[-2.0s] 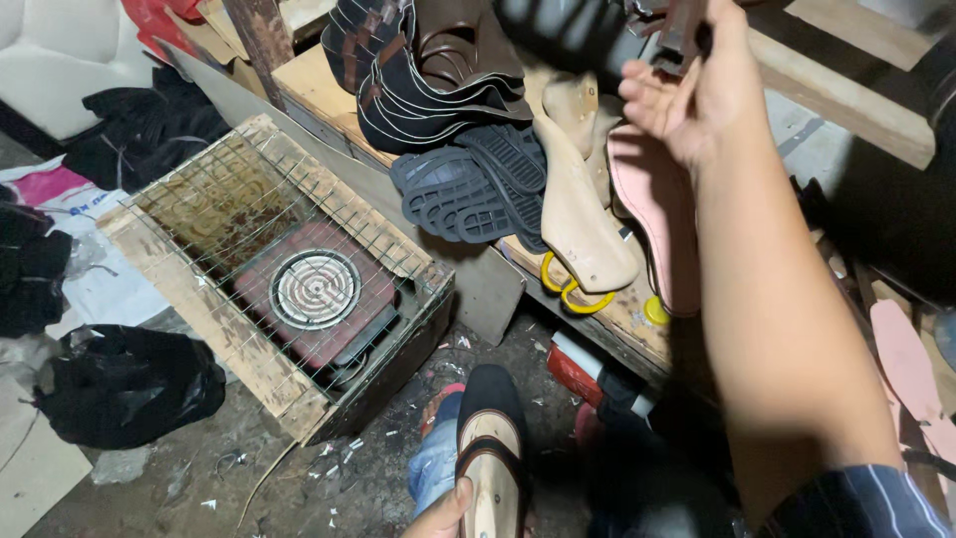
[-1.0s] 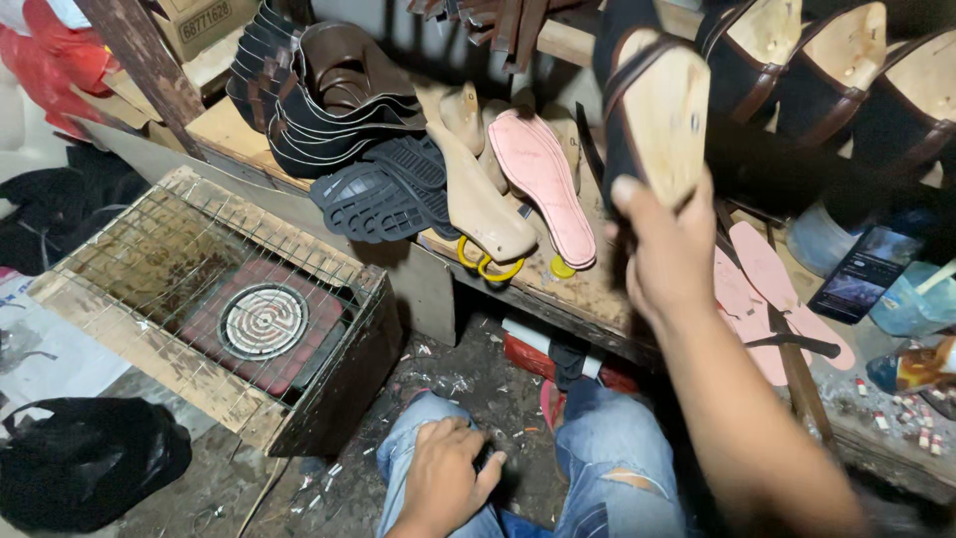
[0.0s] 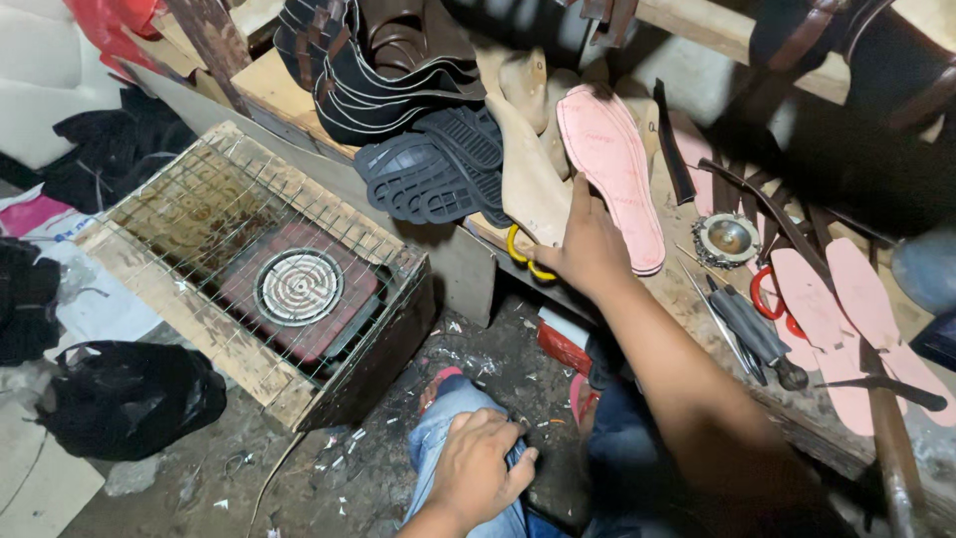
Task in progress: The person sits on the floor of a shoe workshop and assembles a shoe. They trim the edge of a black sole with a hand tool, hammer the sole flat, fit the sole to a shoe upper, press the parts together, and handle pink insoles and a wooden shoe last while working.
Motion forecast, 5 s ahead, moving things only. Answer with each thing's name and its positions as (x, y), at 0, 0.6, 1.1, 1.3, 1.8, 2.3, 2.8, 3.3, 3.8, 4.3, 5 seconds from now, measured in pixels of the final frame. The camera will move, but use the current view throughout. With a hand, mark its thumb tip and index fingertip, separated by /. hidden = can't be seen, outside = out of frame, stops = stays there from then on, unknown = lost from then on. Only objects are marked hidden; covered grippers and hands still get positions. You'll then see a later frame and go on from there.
bare wooden shoe last: (533, 182) (520, 407) (592, 483) (589, 493) (583, 486) (568, 495) (558, 520) (565, 488) (553, 483) (553, 481) (526, 437)
pink insole with brown underside: (612, 172) (612, 172) (612, 172) (612, 172) (615, 173) (697, 477) (616, 529) (594, 474) (582, 468) (580, 466) (550, 467)
left hand: (532, 459)/(522, 434) (530, 431)/(539, 383) (556, 523)/(572, 447) outside/(560, 467) outside/(557, 474) outside/(516, 466) outside/(539, 486) (513, 513)/(507, 440) (511, 511)/(509, 438) (508, 507)/(500, 434) (455, 481)/(458, 440)
right hand: (530, 251)/(583, 169) (576, 486)/(557, 440) (696, 408)/(691, 393) (647, 336)/(663, 314) (630, 247)/(682, 213) (763, 410)/(741, 396) outside/(608, 489) (573, 532)/(561, 453) (557, 526)/(542, 450) (556, 526)/(539, 448) (661, 498)/(674, 473)

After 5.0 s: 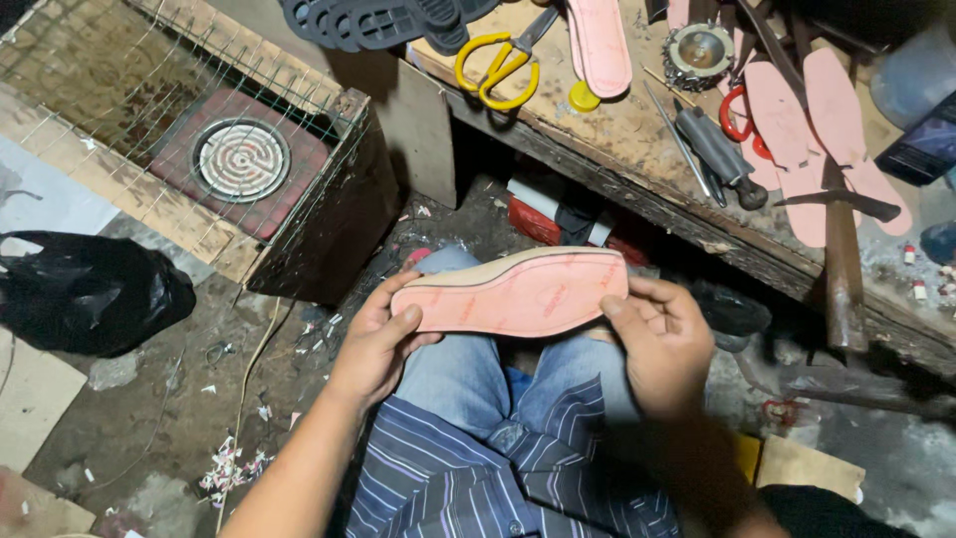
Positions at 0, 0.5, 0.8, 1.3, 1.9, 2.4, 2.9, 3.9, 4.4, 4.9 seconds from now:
bare wooden shoe last: (485, 269) (480, 276) (476, 276) (481, 276) (527, 318) (516, 309) (519, 316) (530, 272) stops
pink insole with brown underside: (511, 299) (494, 313) (494, 312) (499, 308) (539, 291) (531, 293) (536, 294) (545, 293) stops
left hand: (415, 310)/(418, 277) (400, 320)/(403, 283) (400, 320)/(403, 283) (405, 314)/(411, 283) (477, 277)/(473, 262) (483, 322)/(476, 259) (487, 337)/(483, 268) (483, 328)/(478, 274) stops
right hand: (613, 306)/(627, 284) (583, 323)/(593, 302) (587, 321)/(596, 304) (594, 315)/(602, 304) (578, 317)/(596, 257) (518, 329)/(518, 269) (514, 334)/(516, 274) (709, 125)/(724, 115) (679, 146)/(689, 141) (693, 85)/(699, 62)

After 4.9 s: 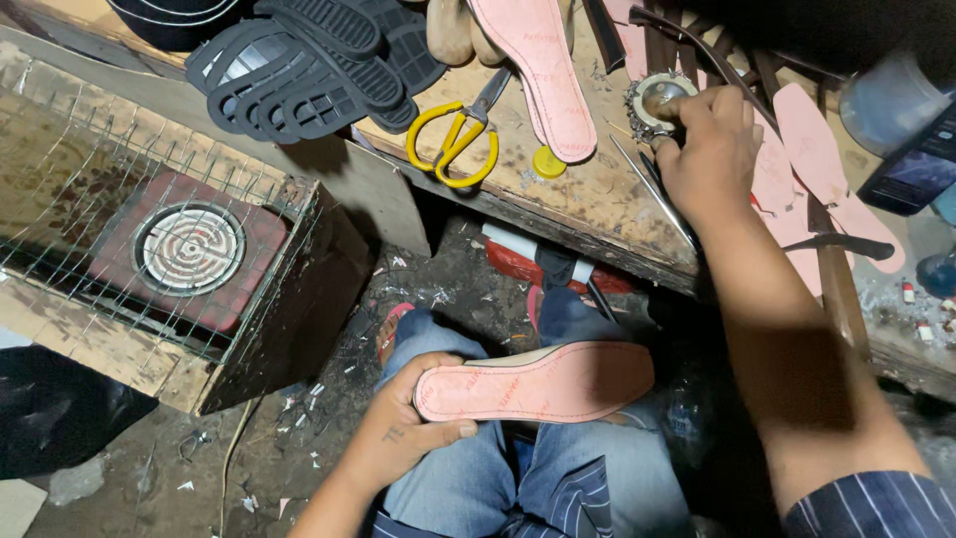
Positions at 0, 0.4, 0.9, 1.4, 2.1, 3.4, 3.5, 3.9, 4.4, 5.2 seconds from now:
round magnet covered with nails: (660, 105) (680, 100) (676, 108) (677, 102) (683, 104) (668, 99) (670, 90) (653, 122) (681, 131) (673, 138)
right hand: (663, 138)/(668, 117) (702, 119)/(707, 107) (713, 149)/(713, 137) (676, 133)/(691, 117) (720, 142)/(730, 130) (646, 124)/(683, 66) (652, 103)/(677, 67) (685, 107)/(661, 95) (730, 120)/(705, 100) (678, 185)/(693, 184)

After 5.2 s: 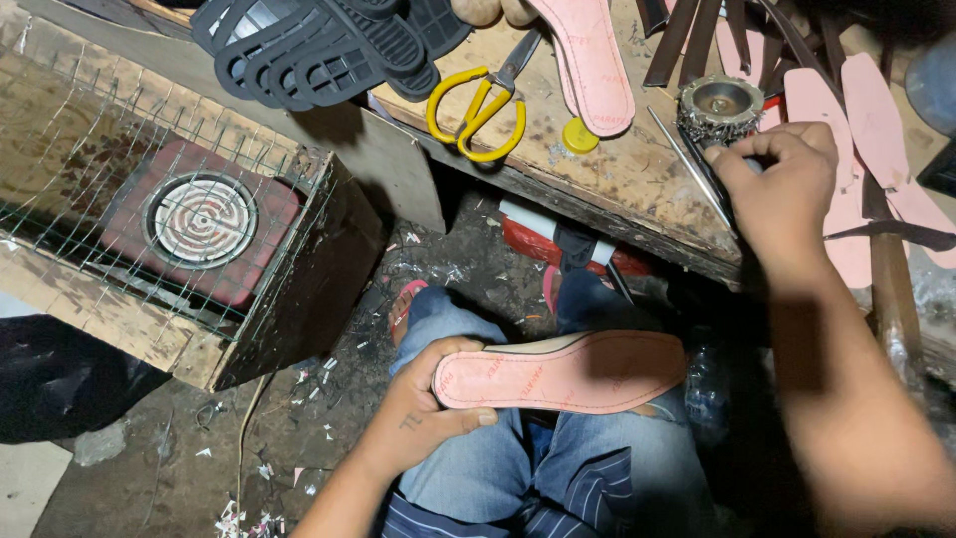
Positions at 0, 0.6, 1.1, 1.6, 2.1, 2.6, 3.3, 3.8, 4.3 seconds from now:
bare wooden shoe last: (541, 345) (539, 344) (540, 345) (541, 346) (543, 348) (553, 358) (580, 376) (578, 376) (572, 374)
pink insole with brown underside: (560, 375) (559, 374) (560, 375) (559, 375) (562, 377) (569, 389) (593, 411) stops
left hand: (493, 419)/(481, 352) (492, 420)/(480, 352) (493, 420)/(481, 351) (493, 421)/(481, 351) (496, 422)/(484, 355) (503, 435)/(493, 363) (513, 463)/(494, 378) (504, 454)/(496, 377) (496, 449)/(493, 373)
right hand: (719, 161)/(736, 160) (732, 164)/(742, 162) (719, 177)/(736, 171) (696, 211)/(708, 211) (642, 300)/(684, 310) (609, 432)/(606, 425) (490, 421)/(486, 411) (480, 436)/(480, 426) (454, 441)/(456, 434)

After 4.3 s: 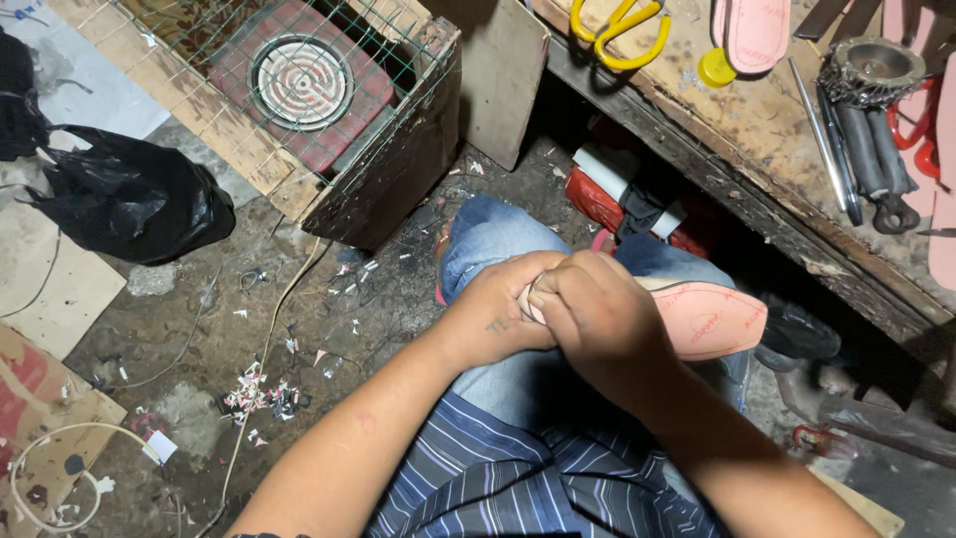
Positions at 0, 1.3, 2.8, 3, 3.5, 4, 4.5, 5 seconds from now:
bare wooden shoe last: (654, 284) (628, 275) (633, 272) (637, 272) (626, 268) (640, 336) (596, 375) (569, 367)
pink insole with brown underside: (665, 318) (624, 306) (640, 296) (645, 300) (629, 298) (620, 290) (620, 284) (602, 268)
wooden-handled hammer: outside outside (681, 361) (630, 340) (827, 310) outside outside outside
left hand: (561, 336)/(574, 270) (561, 332)/(569, 268) (561, 321)/(567, 256) (562, 322)/(568, 259) (554, 316)/(557, 253) (626, 325)/(666, 243) (582, 398)/(641, 346) (561, 279)/(603, 274)
right hand: (539, 307)/(544, 299) (692, 282)/(716, 251) (611, 380)/(624, 347) (608, 384)/(626, 326) (778, 368)/(812, 335) (926, 351)/outside (647, 344)/(657, 270) (605, 330)/(630, 249)

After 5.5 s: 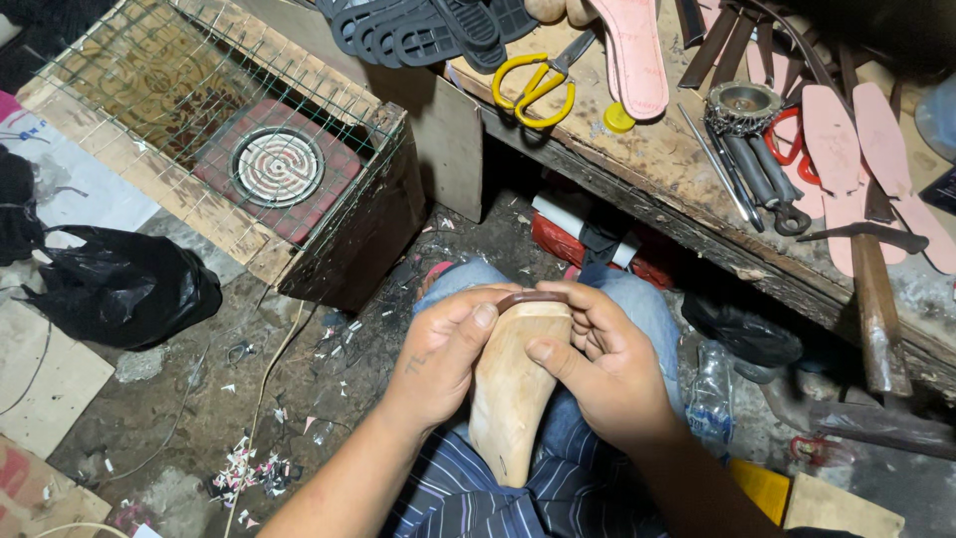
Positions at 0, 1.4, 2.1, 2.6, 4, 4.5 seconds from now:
bare wooden shoe last: (517, 386) (536, 329) (530, 292) (533, 288) stops
pink insole with brown underside: (530, 297) (552, 323) (557, 323) (562, 320) stops
left hand: (489, 309)/(525, 304) (602, 389)/(620, 326) (611, 382)/(629, 339) (615, 377)/(633, 334) (619, 373)/(639, 327) (617, 369)/(637, 324)
right hand: (540, 349)/(543, 290) (644, 380)/(647, 338) (674, 334)/(663, 309) (705, 165)/(701, 156) (741, 144)/(758, 124) (735, 136)/(748, 118)

